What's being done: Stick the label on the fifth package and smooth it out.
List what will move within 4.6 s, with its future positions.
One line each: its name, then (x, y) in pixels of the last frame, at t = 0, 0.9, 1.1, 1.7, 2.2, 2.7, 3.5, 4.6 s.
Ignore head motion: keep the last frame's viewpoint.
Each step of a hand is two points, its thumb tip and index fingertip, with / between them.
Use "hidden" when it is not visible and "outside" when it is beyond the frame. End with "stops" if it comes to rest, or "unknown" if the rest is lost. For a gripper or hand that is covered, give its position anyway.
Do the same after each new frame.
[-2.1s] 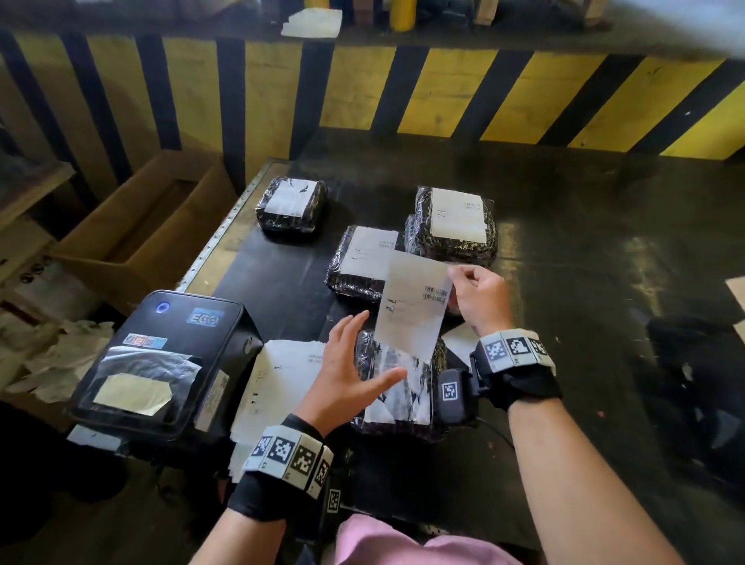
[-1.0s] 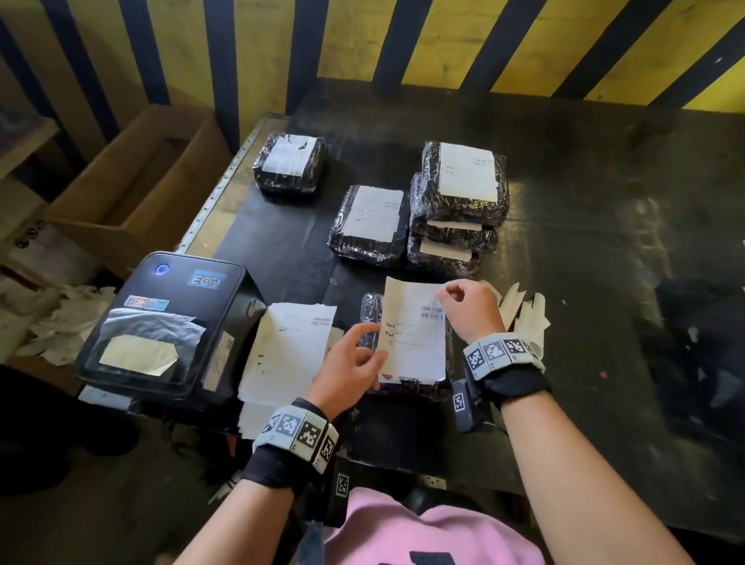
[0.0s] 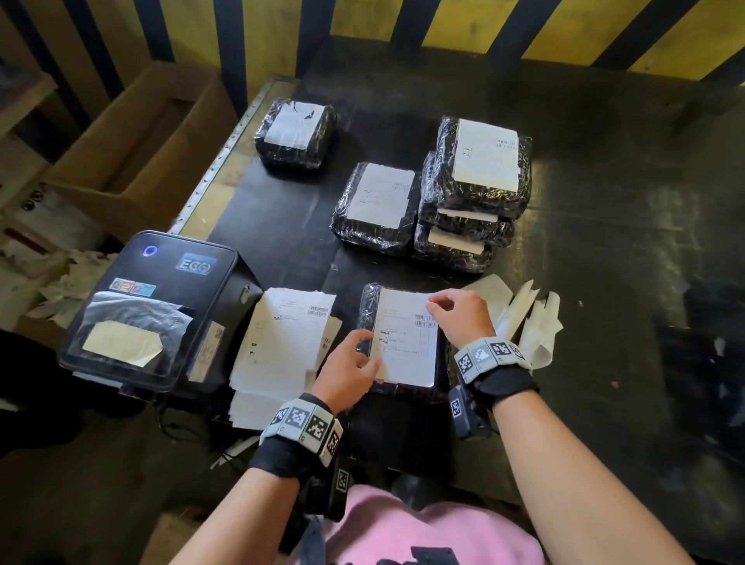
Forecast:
left hand: (382, 358)/(376, 333) (380, 356)/(368, 340) (381, 356)/(369, 344) (379, 335)/(371, 317) (384, 324)/(395, 290) (383, 324)/(392, 293) (392, 356)/(406, 322) (381, 375)/(386, 343)
right hand: (431, 301)/(428, 299) (424, 299)/(424, 285) (410, 315)/(410, 297) (436, 314)/(437, 291) (412, 318)/(410, 293) (415, 327)/(419, 303) (424, 345)/(429, 316) (431, 383)/(432, 355)

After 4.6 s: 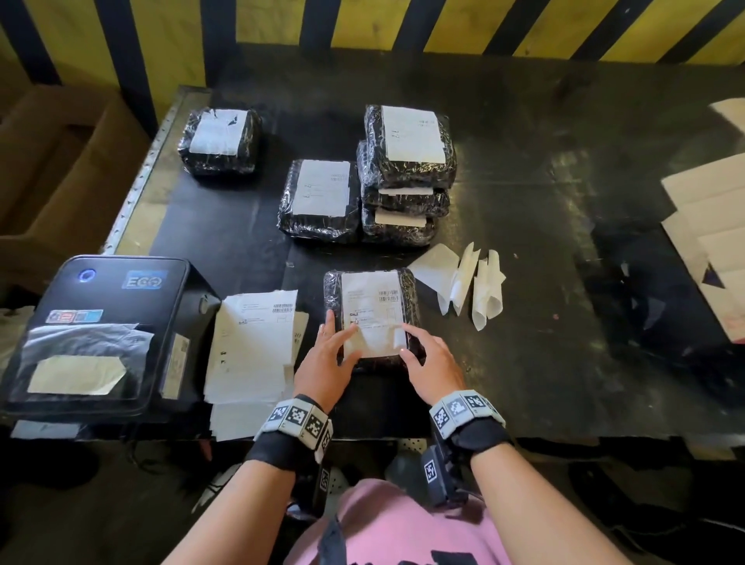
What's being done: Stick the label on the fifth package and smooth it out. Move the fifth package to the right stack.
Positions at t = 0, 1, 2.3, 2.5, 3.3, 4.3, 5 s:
black plastic-wrapped package: (371, 318) (369, 316) (313, 174) stops
white shipping label: (372, 312) (367, 308) (312, 166) stops
left hand: (358, 352)/(357, 322) (330, 347)/(325, 321) unknown
right hand: (405, 348)/(401, 323) (399, 328)/(394, 332) unknown

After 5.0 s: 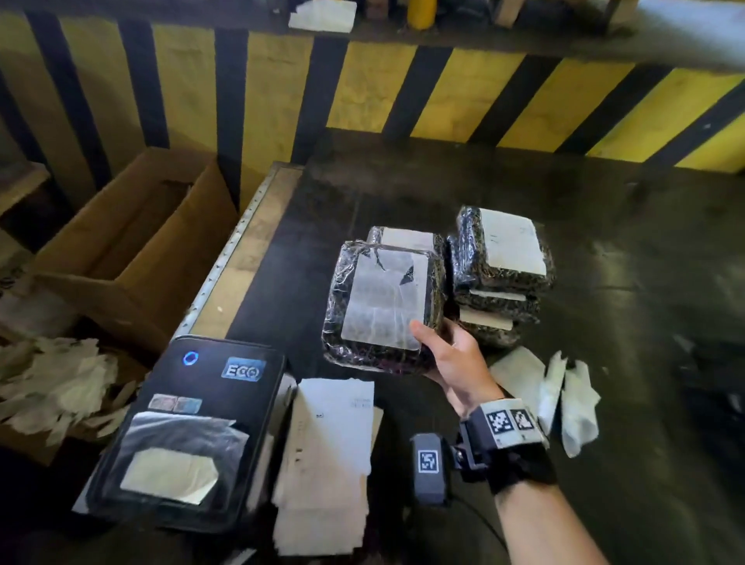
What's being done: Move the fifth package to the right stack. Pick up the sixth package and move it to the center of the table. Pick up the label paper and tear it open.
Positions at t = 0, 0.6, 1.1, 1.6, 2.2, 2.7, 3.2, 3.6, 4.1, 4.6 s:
white shipping label: (329, 435) (329, 435) (329, 435) (329, 435) (333, 437) (362, 413) (410, 406) (437, 403) (443, 391) (445, 394)

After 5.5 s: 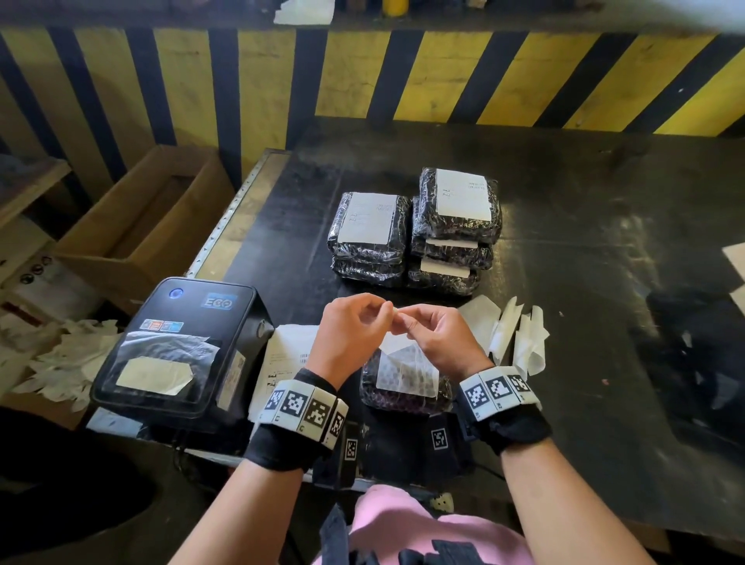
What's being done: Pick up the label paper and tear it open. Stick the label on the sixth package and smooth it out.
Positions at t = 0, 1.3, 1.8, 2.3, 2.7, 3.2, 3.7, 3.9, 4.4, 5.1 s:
white shipping label: (390, 317) (386, 297) (378, 284) (368, 272) (404, 285) (402, 292) (417, 291) (409, 316) (415, 347) (412, 349)
translucent label backing sheet: hidden (433, 318) (480, 319) (522, 327) stops
left hand: (389, 302)/(394, 311) (331, 267)/(339, 276) (319, 261)/(326, 267) (339, 261)/(344, 266) (377, 288)/(382, 291) (402, 334)/(397, 332) (378, 334)/(361, 306) (385, 342)/(386, 324) (384, 367)/(381, 343) (387, 372)/(380, 345)
right hand: (395, 316)/(388, 319) (462, 308)/(460, 316) (518, 318)/(514, 325) (529, 306)/(524, 317) (435, 250)/(429, 268) (435, 256)/(435, 260) (443, 261)/(446, 264) (439, 277)/(442, 281) (444, 307)/(446, 310) (435, 317)/(432, 316)

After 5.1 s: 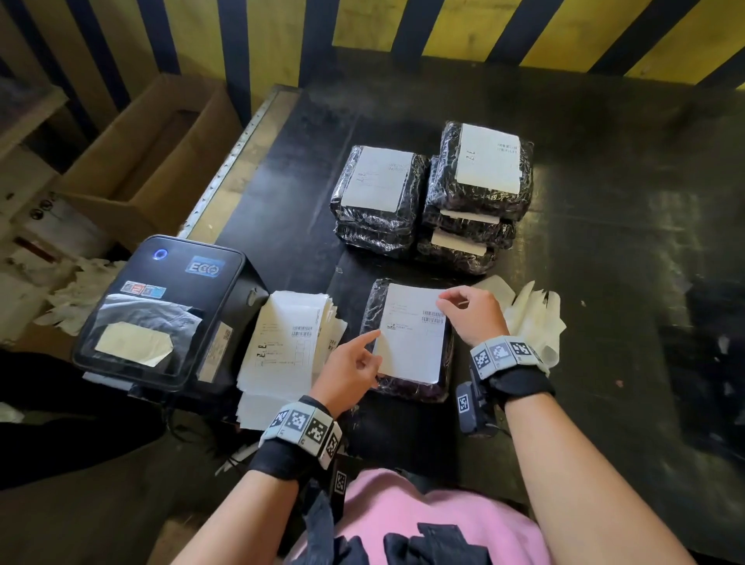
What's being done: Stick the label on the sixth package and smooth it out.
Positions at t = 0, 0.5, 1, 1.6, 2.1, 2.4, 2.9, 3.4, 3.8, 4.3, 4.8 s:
left hand: (381, 357)/(377, 326) (379, 355)/(378, 326) (378, 354)/(377, 326) (379, 355)/(378, 327) (374, 338)/(373, 316) (400, 322)/(409, 293) (378, 325)/(391, 293) (378, 332)/(391, 300) (387, 352)/(406, 318) (380, 360)/(386, 331) (394, 370)/(385, 335)
right hand: (440, 300)/(437, 299) (439, 302)/(436, 301) (441, 303)/(436, 302) (406, 319)/(413, 301) (429, 316)/(442, 292) (434, 321)/(440, 294) (418, 322)/(421, 302) (411, 343)/(415, 319) (434, 350)/(441, 322) (423, 372)/(428, 343) (418, 380)/(426, 360)

